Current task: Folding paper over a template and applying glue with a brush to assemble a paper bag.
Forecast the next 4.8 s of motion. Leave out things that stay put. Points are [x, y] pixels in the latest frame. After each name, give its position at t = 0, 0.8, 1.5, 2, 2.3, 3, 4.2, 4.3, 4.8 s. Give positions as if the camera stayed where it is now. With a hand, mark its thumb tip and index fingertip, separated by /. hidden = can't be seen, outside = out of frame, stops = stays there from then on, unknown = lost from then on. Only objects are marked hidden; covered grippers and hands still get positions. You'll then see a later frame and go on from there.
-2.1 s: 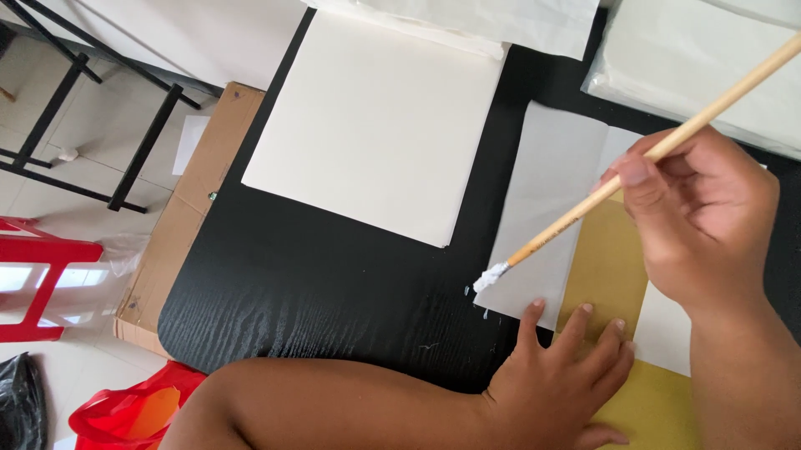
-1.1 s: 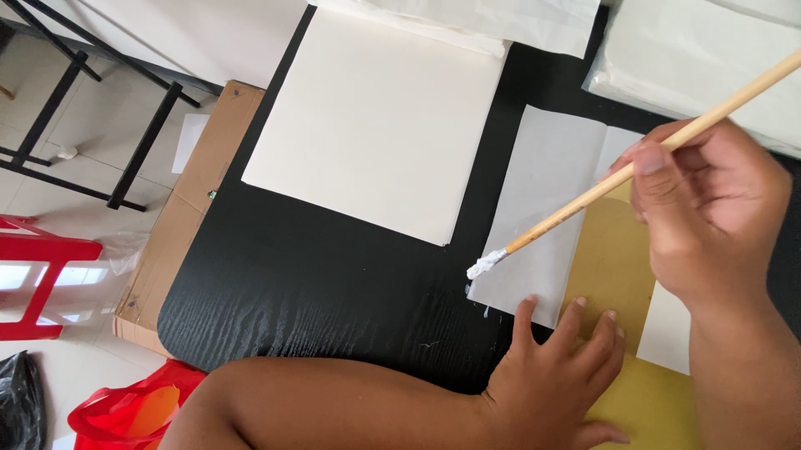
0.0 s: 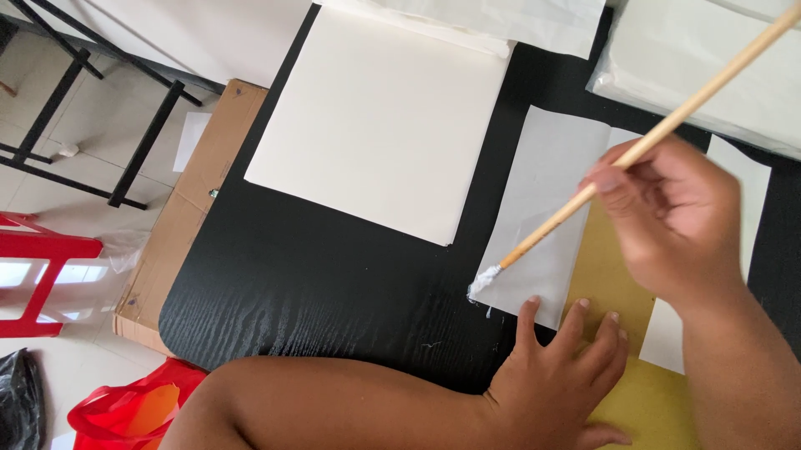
wooden glue brush: [638, 149] [653, 160] [655, 158] [658, 166] [663, 169] [668, 164] [678, 153] [681, 156] [679, 143]
right hand: [598, 170]/[596, 174] [629, 166]/[623, 166] [613, 175]/[610, 173] [618, 179]/[618, 175] [627, 175]/[630, 173] [635, 168]/[636, 165] [658, 143]/[665, 145] [675, 137]/[687, 138] [695, 111]/[704, 116]

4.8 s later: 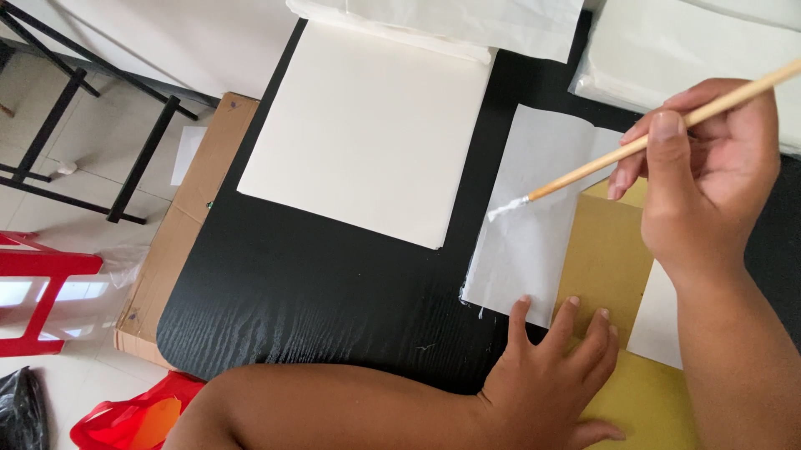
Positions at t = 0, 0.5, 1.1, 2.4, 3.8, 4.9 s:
wooden glue brush: [651, 141] [636, 119] [643, 125] [654, 124] [668, 118] [664, 117]
left hand: [622, 439]/[611, 331] [621, 439]/[611, 330] [619, 440]/[612, 331] [623, 439]/[611, 330] [635, 374]/[610, 284] [608, 336]/[589, 248]
right hand: [663, 110]/[672, 115] [614, 106]/[635, 118] [622, 113]/[644, 118] [644, 118]/[655, 103] [701, 96]/[712, 92] [649, 113]/[661, 99]

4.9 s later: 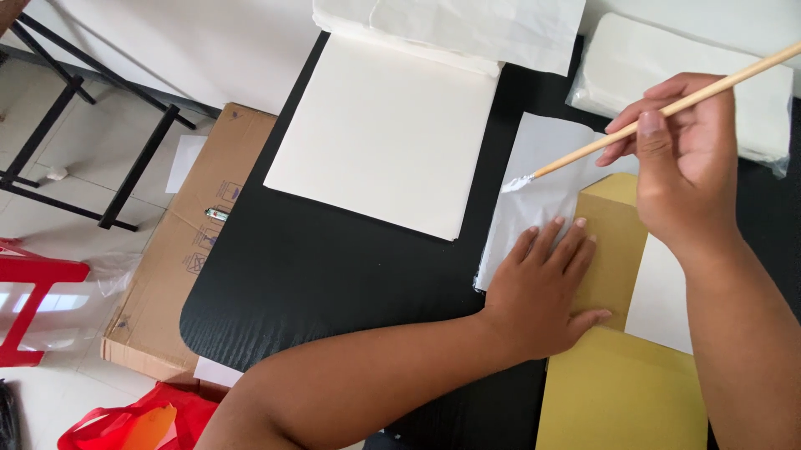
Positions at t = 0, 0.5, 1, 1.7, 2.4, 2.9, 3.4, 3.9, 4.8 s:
wooden glue brush: [658, 114] [643, 111] [619, 91] [618, 79] [613, 80] outside outside outside outside
left hand: [610, 316]/[590, 238] [608, 314]/[590, 236] [607, 314]/[589, 237] [609, 315]/[591, 236] [608, 314]/[591, 237] [603, 317]/[591, 239] [598, 322]/[600, 252] [604, 321]/[606, 246] [602, 313]/[597, 238]
right hand: [647, 109]/[655, 100] [636, 102]/[644, 97] [622, 62]/[638, 69] [613, 58]/[630, 65] [607, 62]/[626, 65] outside outside outside outside

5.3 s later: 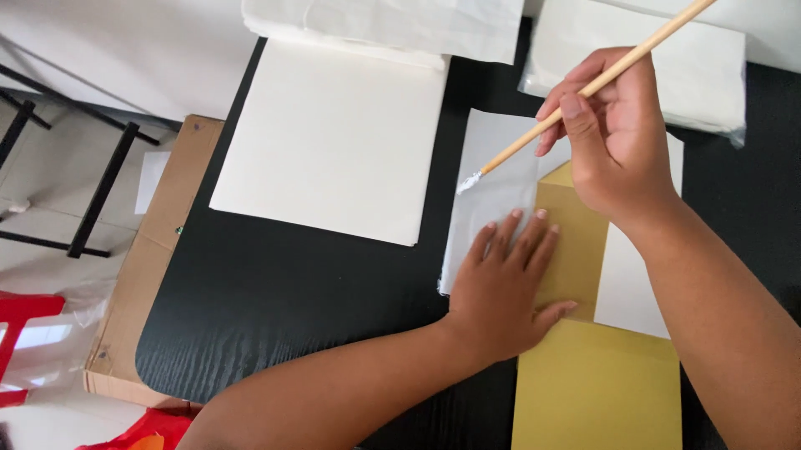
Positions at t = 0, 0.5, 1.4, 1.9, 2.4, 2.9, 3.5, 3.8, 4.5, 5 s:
wooden glue brush: [595, 86] [577, 82] [584, 62] [581, 55] [591, 43] [551, 41] [537, 45] [543, 37] [606, 49] [611, 53]
right hand: [567, 93]/[575, 83] [557, 86]/[564, 76] [556, 70]/[564, 62] [555, 63]/[565, 55] [561, 54]/[571, 45] [552, 5]/[573, 11] [533, 7]/[558, 13] outside/[568, 5] [581, 50]/[594, 38] [587, 50]/[599, 41]

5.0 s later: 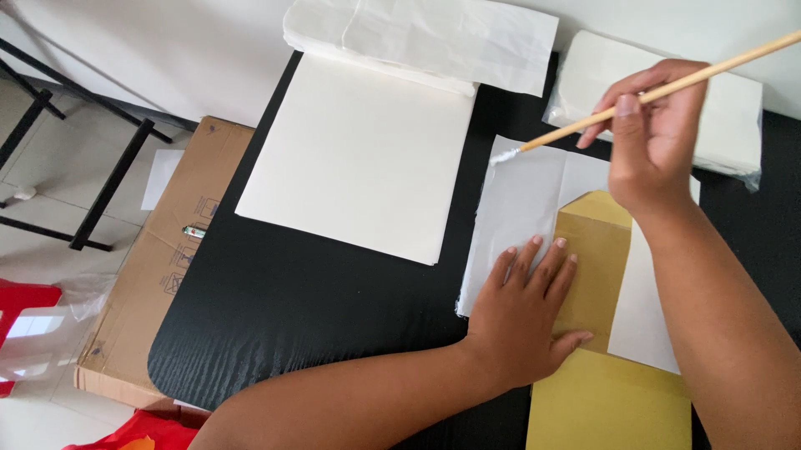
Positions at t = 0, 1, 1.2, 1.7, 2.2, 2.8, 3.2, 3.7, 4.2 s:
wooden glue brush: [650, 98] [656, 86] [643, 98] [646, 94] [659, 86] [608, 56] [590, 69] [593, 66] [614, 75]
right hand: [627, 93]/[638, 86] [627, 88]/[635, 81] [627, 93]/[637, 85] [622, 93]/[633, 84] [638, 79]/[649, 76] [620, 28]/[630, 32] [595, 35]/[610, 43] [609, 26]/[624, 28] [629, 38]/[646, 44]

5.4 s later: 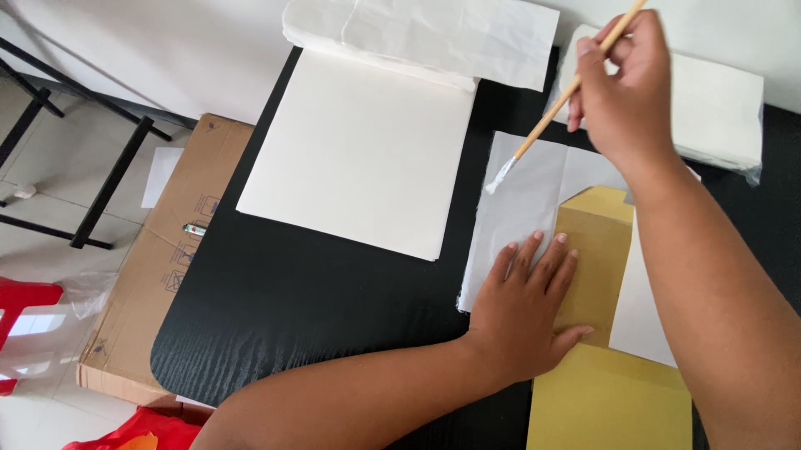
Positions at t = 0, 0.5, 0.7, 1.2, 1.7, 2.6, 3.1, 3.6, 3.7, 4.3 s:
wooden glue brush: [576, 82] [580, 54] [592, 58] [615, 55] [611, 117] [556, 169] [578, 132] [576, 101] [578, 97] [589, 51]
left hand: [592, 332]/[572, 252] [592, 332]/[572, 252] [591, 331]/[572, 252] [592, 333]/[574, 252] [593, 331]/[575, 252] [596, 336]/[582, 275] [594, 336]/[584, 280] stops
right hand: [588, 39]/[602, 45] [597, 8]/[613, 17] [615, 8]/[629, 18] [631, 20]/[643, 28] [583, 118]/[602, 113] [528, 182]/[540, 176] [552, 137]/[565, 138] [567, 82]/[580, 84] [571, 73]/[585, 78] [610, 10]/[620, 14]

